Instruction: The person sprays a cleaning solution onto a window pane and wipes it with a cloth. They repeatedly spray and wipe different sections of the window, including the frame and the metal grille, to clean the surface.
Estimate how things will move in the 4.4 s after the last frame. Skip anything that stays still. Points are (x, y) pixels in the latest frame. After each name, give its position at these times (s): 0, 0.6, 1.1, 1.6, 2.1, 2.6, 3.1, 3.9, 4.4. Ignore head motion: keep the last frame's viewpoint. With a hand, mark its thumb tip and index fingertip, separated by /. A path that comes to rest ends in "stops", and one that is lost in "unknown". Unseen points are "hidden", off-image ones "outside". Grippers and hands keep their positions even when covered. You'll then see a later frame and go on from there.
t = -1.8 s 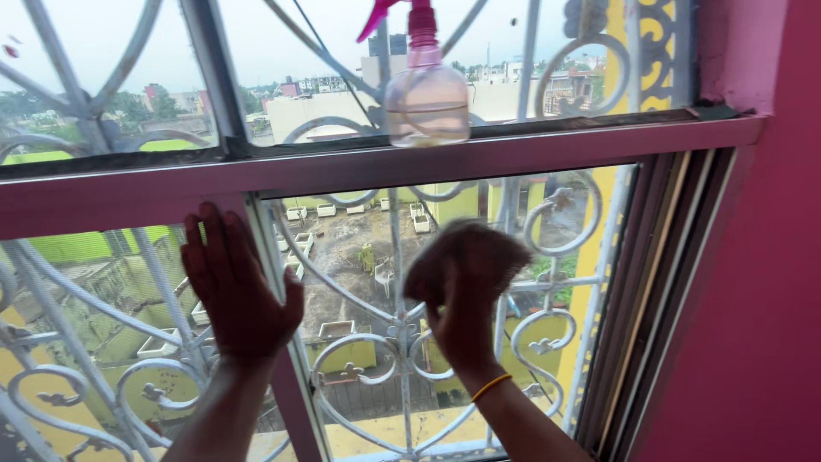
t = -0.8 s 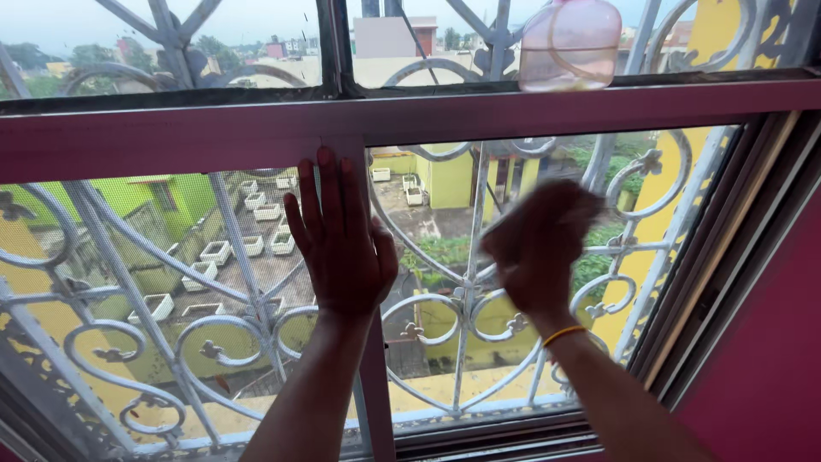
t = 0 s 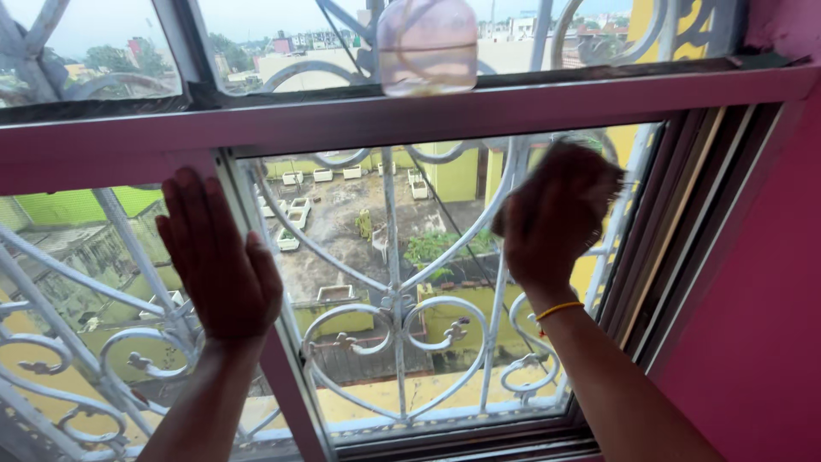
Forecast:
grey-brown cleaning cloth: (564, 193) (564, 224) (385, 270) (383, 215) (492, 242) (394, 258) (596, 220) (440, 274) (386, 296)
left hand: (249, 237)/(210, 181) (246, 239)/(203, 187) (254, 243)/(221, 191) (261, 243)/(236, 188) (256, 241)/(231, 188) (254, 241)/(218, 191) (245, 245)/(204, 194) (244, 247)/(209, 191) (249, 251)/(219, 193)
right hand: (511, 201)/(563, 160) (511, 238)/(569, 185) (357, 302)/(352, 256) (335, 227)/(367, 186) (449, 247)/(507, 203) (353, 294)/(349, 245) (547, 232)/(609, 186) (395, 265)/(449, 239) (356, 318)/(373, 267)

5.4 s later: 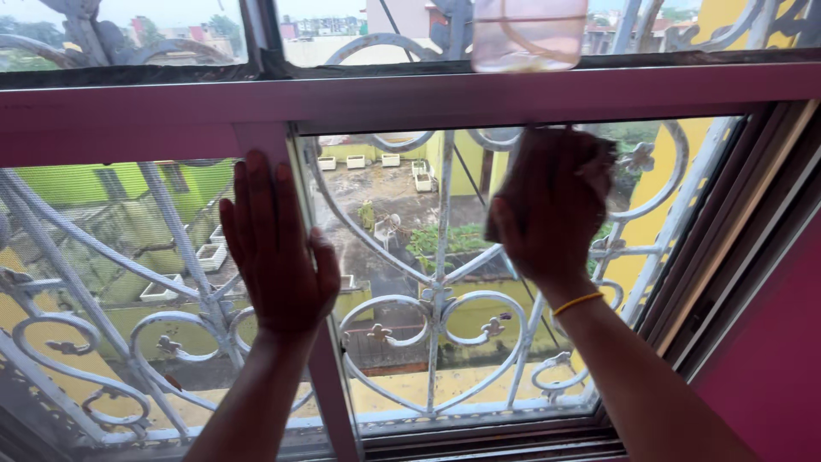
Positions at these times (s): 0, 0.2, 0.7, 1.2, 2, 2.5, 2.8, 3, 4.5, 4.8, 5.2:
grey-brown cleaning cloth: (554, 180) (620, 189) (626, 249) (550, 289) (425, 301) (519, 280) (599, 261) (611, 292) (401, 325) (457, 305) (425, 309)
left hand: (306, 233)/(279, 167) (303, 232)/(271, 168) (306, 243)/(266, 186) (314, 252)/(272, 194) (320, 250)/(281, 193) (309, 249)/(280, 193) (300, 251)/(268, 202) (300, 260)/(261, 219) (310, 265)/(285, 222) (305, 264)/(281, 220) (307, 262)/(276, 221)
right hand: (495, 201)/(546, 136) (560, 203)/(620, 152) (588, 248)/(654, 226) (522, 259)/(583, 254) (387, 329)/(401, 285) (475, 300)/(510, 254) (552, 275)/(608, 236) (577, 287)/(643, 267) (363, 340)/(375, 304) (413, 306)/(461, 276) (402, 332)/(396, 292)

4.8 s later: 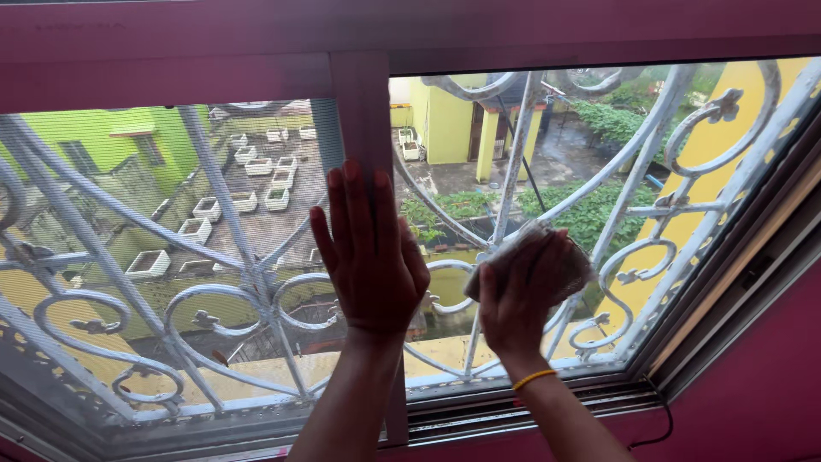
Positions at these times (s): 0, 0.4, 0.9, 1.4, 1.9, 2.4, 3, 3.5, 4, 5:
grey-brown cleaning cloth: (532, 267) (486, 273) (665, 270) (613, 283) (532, 284) (434, 303) (521, 284) (628, 289) (597, 332) (436, 349)
left hand: (396, 222)/(375, 173) (399, 220)/(373, 174) (387, 216)/(349, 171) (389, 223)/(351, 179) (388, 223)/(355, 177) (389, 228)/(363, 183) (383, 227)/(357, 182) (385, 224)/(353, 178) (386, 233)/(349, 188) (385, 250)/(362, 198)
right hand: (482, 269)/(537, 237) (462, 296)/(457, 256) (641, 261)/(694, 246) (585, 281)/(621, 260) (513, 274)/(568, 265) (404, 321)/(406, 303) (496, 297)/(513, 284) (617, 291)/(637, 280) (598, 321)/(609, 324) (427, 344)/(448, 340)

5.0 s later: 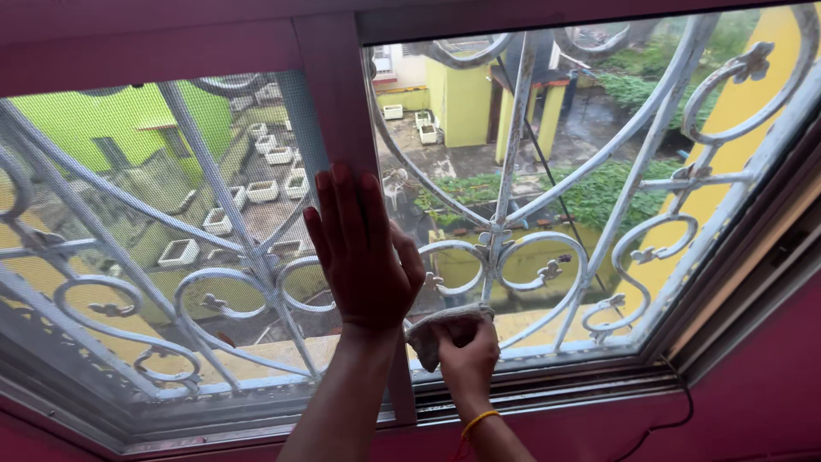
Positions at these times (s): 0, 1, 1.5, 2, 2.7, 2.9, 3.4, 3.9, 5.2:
grey-brown cleaning cloth: (446, 330) (533, 343) (620, 335) (510, 364) (521, 284) (612, 253) (579, 147) (714, 113) (492, 174)
left hand: (386, 228)/(360, 175) (396, 285)/(376, 254) (396, 292)/(368, 257) (400, 288)/(373, 254) (396, 284)/(378, 248) (404, 275)/(376, 234) (387, 184)/(338, 116) (390, 188)/(342, 118) (379, 181)/(345, 125)
right hand: (437, 325)/(458, 321) (527, 332)/(546, 331) (618, 324)/(633, 322) (517, 347)/(513, 344) (516, 279)/(531, 270) (606, 246)/(632, 239) (543, 170)/(581, 116) (649, 127)/(735, 81) (447, 216)/(439, 173)

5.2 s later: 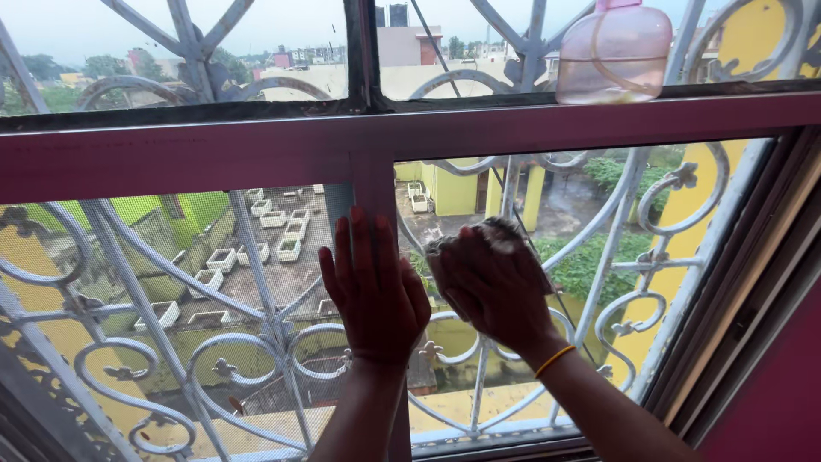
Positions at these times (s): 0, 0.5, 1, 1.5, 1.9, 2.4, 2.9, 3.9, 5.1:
grey-brown cleaning cloth: (488, 254) (561, 231) (646, 219) (681, 263) (638, 298) (520, 265) (448, 312) (648, 293) (507, 310)
left hand: (400, 262)/(377, 220) (393, 264)/(371, 222) (394, 268)/(364, 224) (397, 266)/(358, 226) (395, 265)/(361, 223) (397, 271)/(367, 233) (396, 272)/(367, 235) (389, 289)/(364, 252) (398, 295)/(381, 257)
right hand: (450, 288)/(444, 252) (517, 257)/(534, 208) (598, 240)/(624, 199) (646, 263)/(703, 242) (618, 287)/(669, 283) (482, 272)/(535, 245) (408, 345)/(410, 305) (603, 306)/(657, 271) (478, 305)/(532, 297)

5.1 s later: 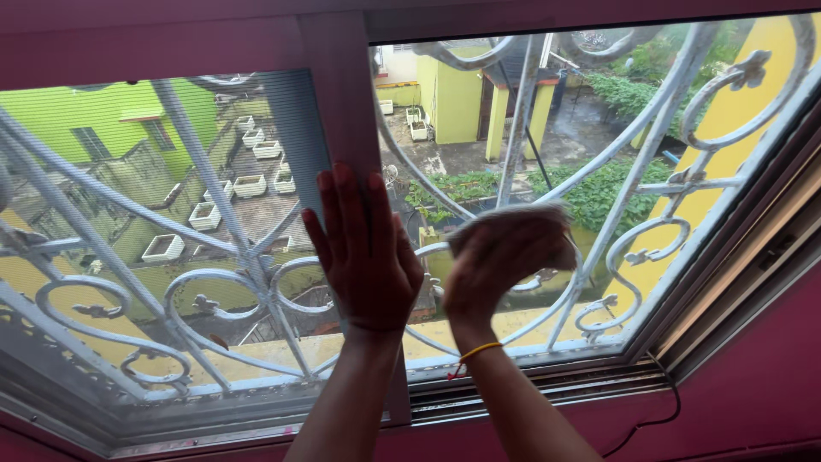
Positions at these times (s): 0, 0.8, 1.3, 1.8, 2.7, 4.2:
grey-brown cleaning cloth: (516, 237) (458, 281) (561, 279) (637, 287) (561, 347) (620, 310)
left hand: (392, 218)/(370, 172) (392, 219)/(367, 173) (384, 223)/(353, 178) (382, 259)/(353, 229) (392, 262)/(369, 230) (380, 265)/(357, 233)
right hand: (484, 233)/(544, 222) (441, 308)/(426, 275) (535, 305)/(538, 276) (597, 293)/(653, 271) (578, 340)/(596, 339) (628, 292)/(631, 288)

